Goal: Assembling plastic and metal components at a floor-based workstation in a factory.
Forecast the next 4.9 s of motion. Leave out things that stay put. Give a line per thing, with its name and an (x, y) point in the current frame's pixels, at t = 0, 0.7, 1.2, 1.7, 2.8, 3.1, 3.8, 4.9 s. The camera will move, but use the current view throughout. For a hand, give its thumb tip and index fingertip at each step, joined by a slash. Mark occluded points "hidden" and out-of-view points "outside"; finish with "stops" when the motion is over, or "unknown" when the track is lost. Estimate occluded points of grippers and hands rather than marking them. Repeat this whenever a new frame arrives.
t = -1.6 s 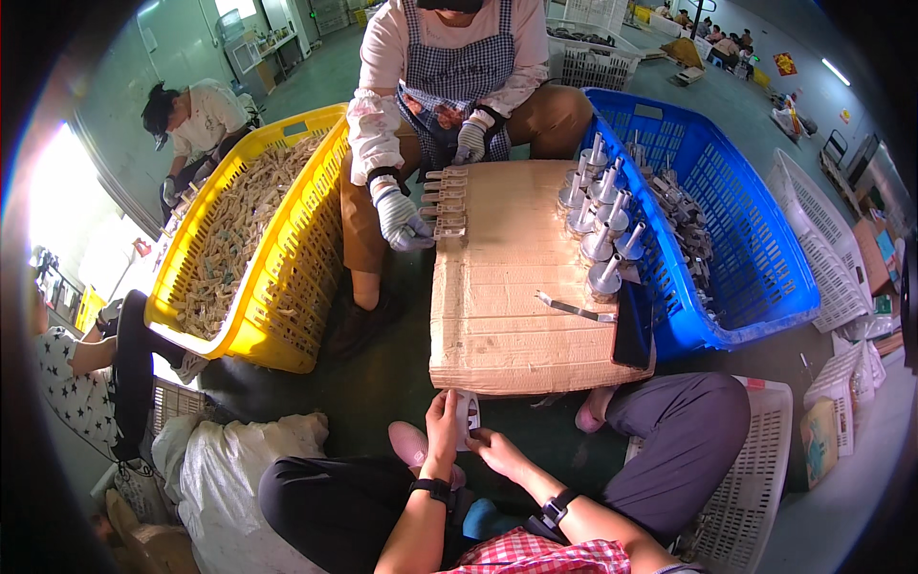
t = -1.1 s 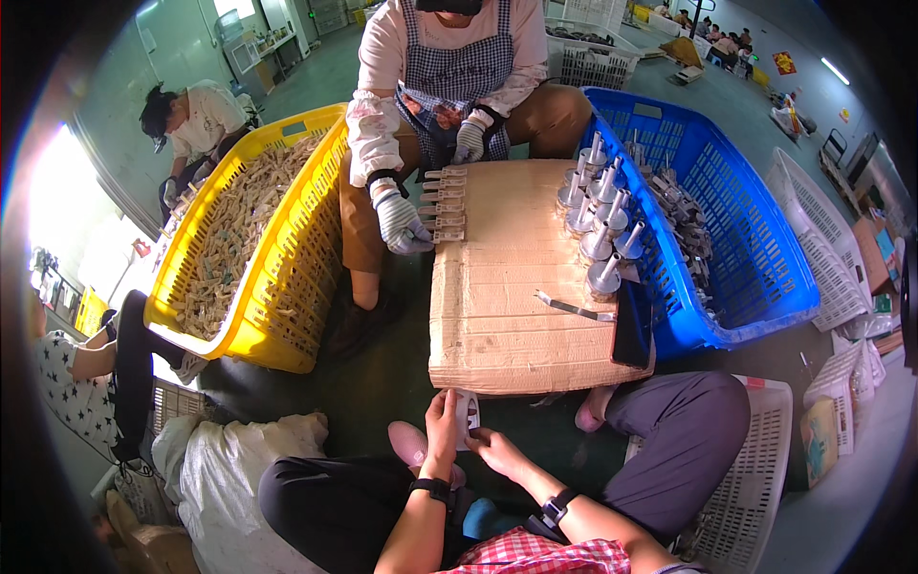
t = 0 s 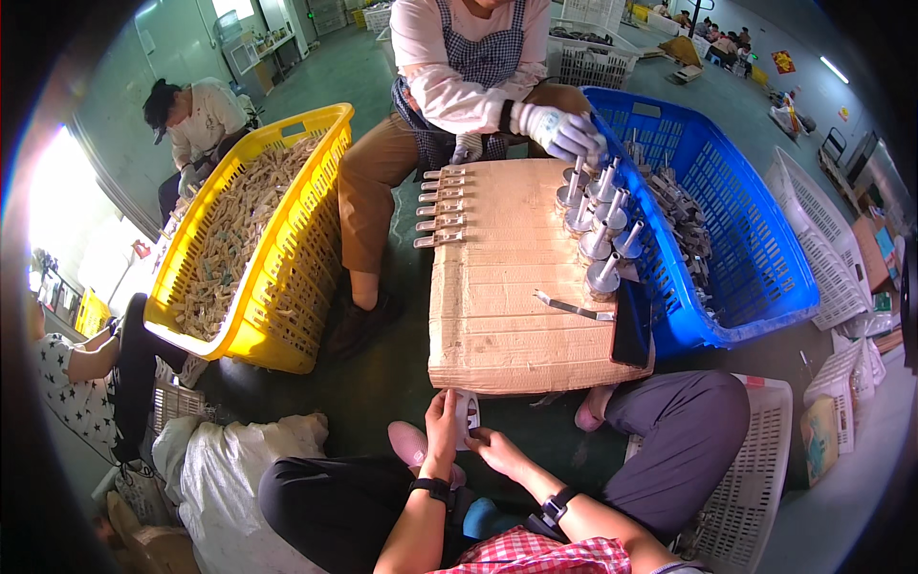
white tape roll: (468, 416) (467, 416) (468, 416) (469, 415) (469, 415) (469, 415) (465, 416) (453, 438)
left hand: (451, 391)/(460, 394) (452, 392)/(460, 391) (452, 391)/(460, 392) (451, 393)/(460, 393) (458, 396)/(456, 395) (458, 396)/(457, 395) (458, 393)/(458, 392) (468, 474)/(458, 451)

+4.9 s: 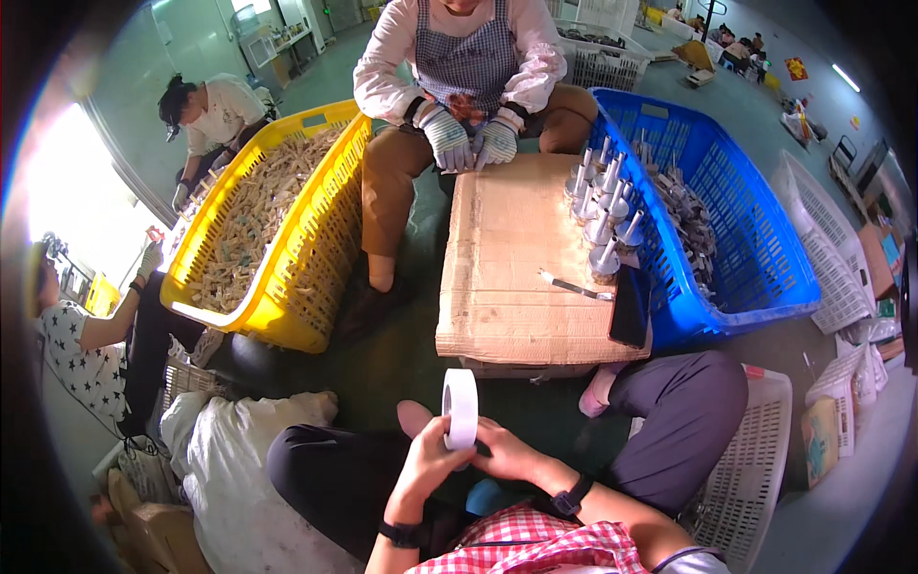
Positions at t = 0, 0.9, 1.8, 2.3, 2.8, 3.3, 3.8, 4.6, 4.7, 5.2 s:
white tape roll: (459, 409) (461, 430) (461, 449) (460, 456) (459, 450) stops
left hand: (472, 443)/(463, 421) (455, 458)/(460, 436) (456, 405)/(462, 402) (461, 414)/(459, 410) (460, 410)/(464, 408) stops
right hand: (467, 453)/(457, 425) (467, 401)/(458, 399) (462, 445)/(481, 396) (465, 412)/(468, 411) (466, 410)/(468, 412) (468, 403)/(470, 406) (468, 404)/(470, 406) (548, 294)/(551, 287) (560, 286)/(563, 277) (561, 288)/(561, 283)

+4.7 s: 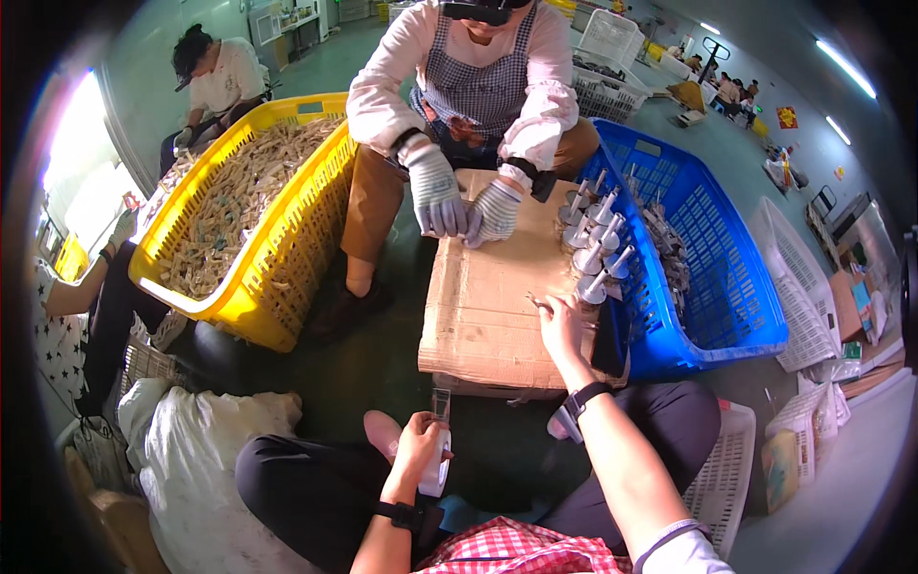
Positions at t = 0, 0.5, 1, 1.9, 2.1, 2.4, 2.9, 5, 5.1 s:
white tape roll: (435, 462) (436, 462) (440, 460) (437, 477) (440, 474) (449, 468) (449, 420) (401, 406) (398, 398)
thin flat metal blade: (548, 307) (544, 310) (463, 364) (524, 336) (535, 331) (550, 324) (564, 335) stops
left hand: (435, 423)/(435, 416) (438, 423)/(437, 418) (443, 423)/(444, 416) (444, 448)/(441, 444) (453, 443)/(455, 437) (462, 434)/(465, 425) (452, 407)/(460, 390) (404, 372)/(408, 388) (395, 356)/(403, 374)
right hand: (543, 309)/(547, 300) (544, 311)/(544, 306) (480, 366)/(480, 362) (483, 378)/(486, 378) (542, 332)/(541, 325) (550, 325)/(555, 308) (476, 390)/(476, 407) (536, 349)/(516, 347) (537, 355)/(515, 354)

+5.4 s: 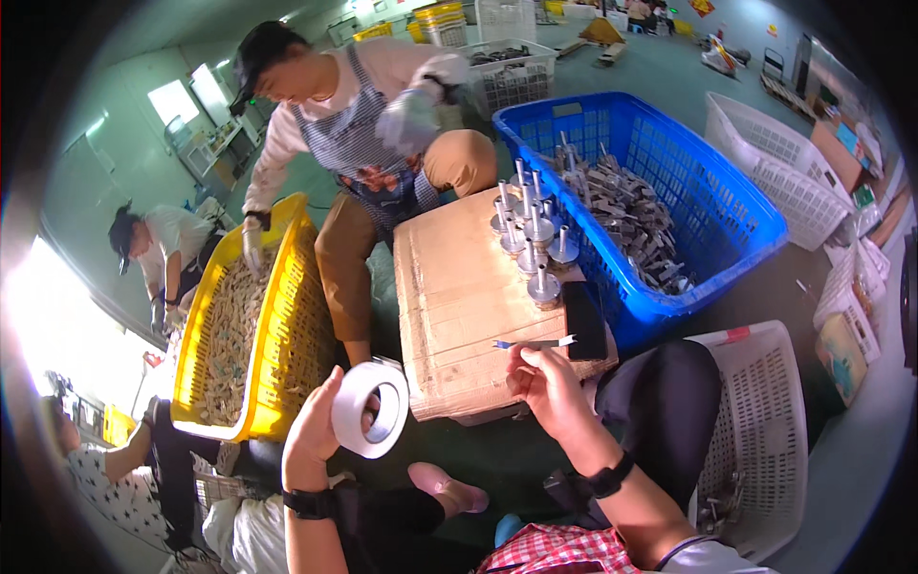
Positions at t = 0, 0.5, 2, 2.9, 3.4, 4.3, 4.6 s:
white tape roll: (370, 409) hidden hidden hidden hidden (373, 336) (375, 333)
right hand: (535, 354)/(523, 357) (798, 344)/(790, 330) (701, 472)/(713, 465) (681, 514)/(681, 509) (686, 513)/(689, 501) (708, 479)/(709, 473) (705, 480)/(704, 471)

